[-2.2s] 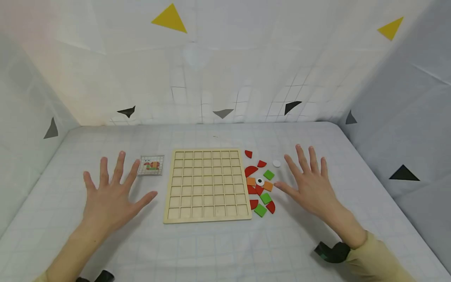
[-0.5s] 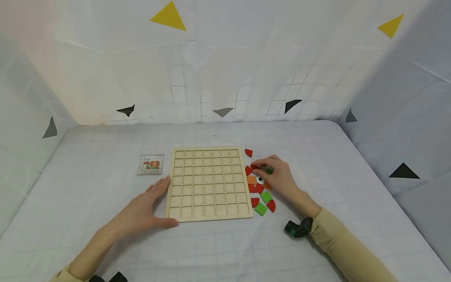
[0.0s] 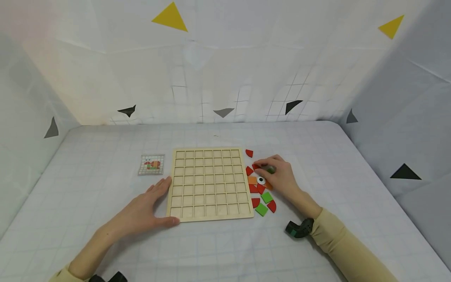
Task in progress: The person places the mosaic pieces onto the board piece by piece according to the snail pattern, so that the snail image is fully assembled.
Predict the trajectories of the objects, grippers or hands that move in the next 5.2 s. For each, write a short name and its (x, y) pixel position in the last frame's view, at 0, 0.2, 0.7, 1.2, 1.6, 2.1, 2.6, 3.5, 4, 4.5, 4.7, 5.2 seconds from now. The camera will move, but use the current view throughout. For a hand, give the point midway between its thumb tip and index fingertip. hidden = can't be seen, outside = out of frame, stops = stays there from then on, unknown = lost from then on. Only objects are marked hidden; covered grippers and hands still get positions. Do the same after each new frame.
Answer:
red quarter-circle tile: (256, 167) (256, 166) (253, 164) (240, 162) (229, 164) (228, 167) stops
right hand: (260, 168) (260, 168) (257, 166) (244, 163) (233, 165) (231, 169) (232, 169) (233, 169) (240, 164) (267, 172) (274, 178) (274, 186)

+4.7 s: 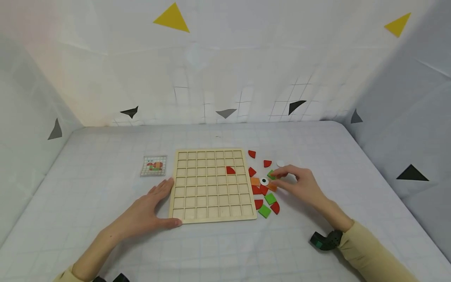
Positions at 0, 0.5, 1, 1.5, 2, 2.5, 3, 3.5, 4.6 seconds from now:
orange square tile: (273, 186) (272, 186) (273, 182) (272, 180) (272, 179) (272, 175) (243, 170) (226, 169) (221, 170)
right hand: (277, 179) (277, 187) (278, 184) (279, 181) (281, 180) (280, 176) (250, 170) (232, 169) (227, 171)

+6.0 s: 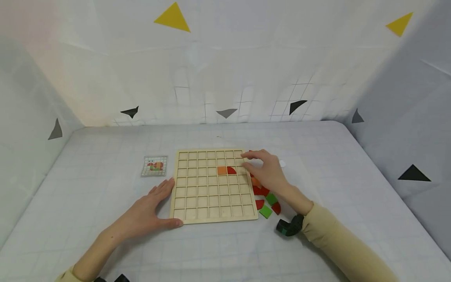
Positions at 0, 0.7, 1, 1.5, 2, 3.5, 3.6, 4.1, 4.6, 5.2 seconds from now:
red quarter-circle tile: (253, 172) (253, 172) (253, 172) (254, 174) (254, 174) (214, 171) stops
right hand: (247, 160) (262, 170) (260, 172) (261, 174) (261, 174) (221, 169) stops

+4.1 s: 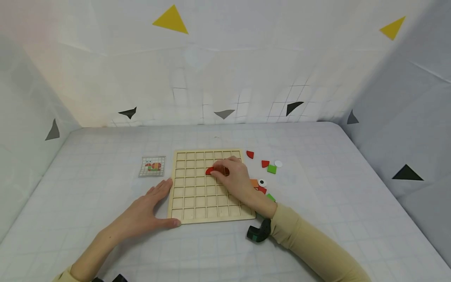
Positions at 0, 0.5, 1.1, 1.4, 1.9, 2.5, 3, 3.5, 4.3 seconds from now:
red quarter-circle tile: (265, 164) (265, 164) (265, 164) (265, 164) (265, 164) (265, 164) (264, 164) (262, 166) (255, 171)
right hand: (217, 169) (217, 170) (217, 169) (221, 162) (259, 159) (271, 163) (270, 164) (268, 167) (258, 172)

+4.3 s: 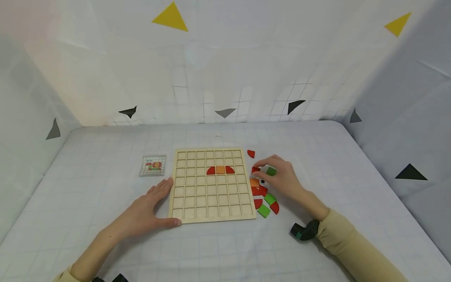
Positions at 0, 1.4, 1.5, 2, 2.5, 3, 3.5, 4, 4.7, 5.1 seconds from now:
red quarter-circle tile: (256, 170) (231, 178) stops
right hand: (259, 171) (233, 179) (234, 178) (236, 174) (253, 165) (263, 179) stops

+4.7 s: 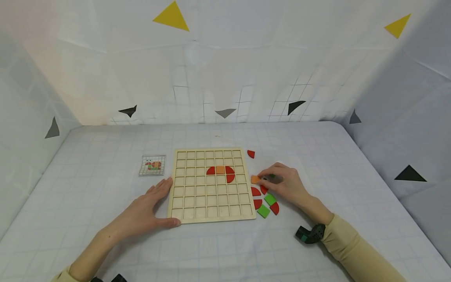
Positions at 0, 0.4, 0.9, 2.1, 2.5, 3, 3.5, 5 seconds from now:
orange square tile: (256, 179) (256, 179) (257, 176) (220, 175) stops
right hand: (264, 181) (263, 180) (263, 178) (225, 177) (226, 178) (226, 178) (239, 168) (257, 156)

